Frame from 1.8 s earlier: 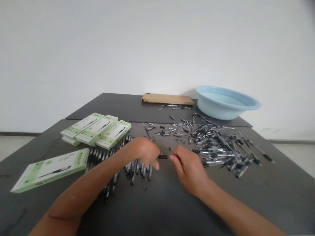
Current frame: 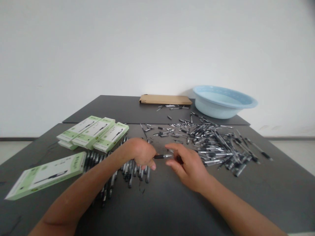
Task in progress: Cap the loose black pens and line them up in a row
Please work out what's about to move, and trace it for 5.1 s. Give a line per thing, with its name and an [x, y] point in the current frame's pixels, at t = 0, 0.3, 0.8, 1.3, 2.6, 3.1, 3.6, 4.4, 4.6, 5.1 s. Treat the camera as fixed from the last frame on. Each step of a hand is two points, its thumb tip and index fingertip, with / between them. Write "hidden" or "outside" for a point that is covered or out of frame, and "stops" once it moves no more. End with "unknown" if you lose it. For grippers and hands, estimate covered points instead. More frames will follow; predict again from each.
right hand: [167, 161]/[166, 149] [168, 158]/[169, 160] [168, 159]/[168, 159] [168, 159]/[168, 158] [167, 162]/[169, 164] [167, 163]/[167, 163] [166, 162]/[167, 164] [166, 159]/[170, 164] [167, 160]/[169, 164] [167, 149]/[170, 159]

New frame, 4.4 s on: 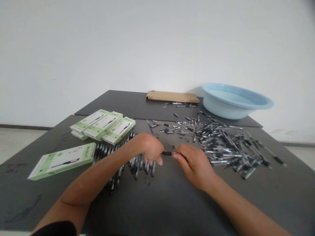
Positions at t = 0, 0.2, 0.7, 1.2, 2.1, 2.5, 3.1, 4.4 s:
left hand: [161, 166]/[155, 167] [161, 166]/[157, 168] [163, 163]/[156, 161] [164, 163]/[158, 160] [162, 162]/[158, 160] [162, 163]/[158, 160] [162, 164]/[158, 163] [163, 163]/[154, 166]
right hand: [174, 155]/[177, 160] [174, 156]/[176, 160] [174, 145]/[176, 156] [174, 147]/[177, 156] [179, 148]/[183, 156] [175, 150]/[177, 158] [175, 153]/[177, 158] [174, 150]/[180, 162]

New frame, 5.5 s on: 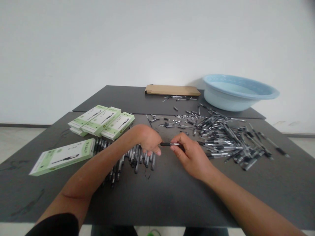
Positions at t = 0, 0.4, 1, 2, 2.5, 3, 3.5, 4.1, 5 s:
right hand: [173, 147]/[173, 146] [183, 139]/[181, 142] [178, 145]/[178, 142] [177, 145]/[177, 144] [177, 144]/[177, 145] [177, 144]/[177, 144] [177, 145]/[178, 145] [177, 144]/[177, 145] [182, 137]/[187, 146]

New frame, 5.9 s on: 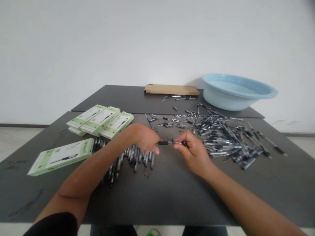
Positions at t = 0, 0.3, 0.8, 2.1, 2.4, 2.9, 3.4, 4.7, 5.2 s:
right hand: [174, 145]/[176, 143] [172, 145]/[175, 145] [170, 146]/[175, 151] [173, 147]/[175, 152] [173, 150]/[172, 149] [170, 149]/[173, 150] [171, 151]/[178, 158] [171, 154]/[177, 154] [169, 148]/[181, 157]

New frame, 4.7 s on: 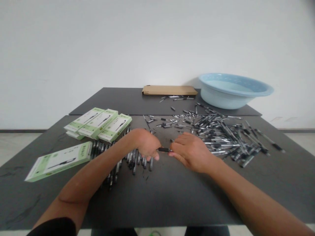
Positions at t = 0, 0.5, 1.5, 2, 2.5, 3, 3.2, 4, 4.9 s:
black gel pen: [164, 149] [161, 148] [160, 139] [159, 139] [161, 141] [160, 142] [167, 142] [166, 136] hidden
clear and black pen cap: hidden hidden hidden [176, 135] [173, 140] [170, 141] [176, 142] [174, 132] hidden
left hand: [156, 160]/[152, 161] [156, 157]/[153, 158] [154, 150]/[153, 151] [154, 149]/[154, 151] [155, 151]/[154, 152] [153, 150]/[159, 142] unknown
right hand: [169, 155]/[175, 154] [167, 149]/[179, 158] [177, 135]/[175, 134] [181, 133]/[178, 131] [173, 142]/[171, 139] [170, 144]/[166, 142] [169, 147]/[168, 136] [168, 136]/[166, 138] [162, 142]/[160, 142]

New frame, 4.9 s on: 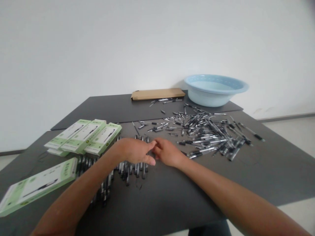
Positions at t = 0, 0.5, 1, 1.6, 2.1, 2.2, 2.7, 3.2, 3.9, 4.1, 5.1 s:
black gel pen with clear barrel: [174, 148] [174, 148] [171, 147] [177, 133] [163, 139] [163, 137] [164, 140] [156, 144] [155, 147] [155, 147] [156, 149]
left hand: [152, 163]/[153, 143] [152, 162]/[154, 143] [151, 163]/[155, 145] [150, 161]/[153, 146] [151, 155]/[154, 145] [153, 154]/[156, 145] [157, 156]/[158, 155] [151, 154]/[155, 139] [148, 158]/[155, 141] [148, 157]/[154, 142] [149, 159]/[154, 145]
right hand: [153, 148]/[152, 148] [175, 132]/[175, 134] [173, 149]/[175, 146] [172, 134]/[168, 129] [159, 141]/[156, 145] [158, 141]/[158, 145] [153, 143]/[156, 143] [173, 136]/[169, 134] [185, 140]/[185, 139] [184, 142]/[183, 140] [178, 129]/[177, 127]

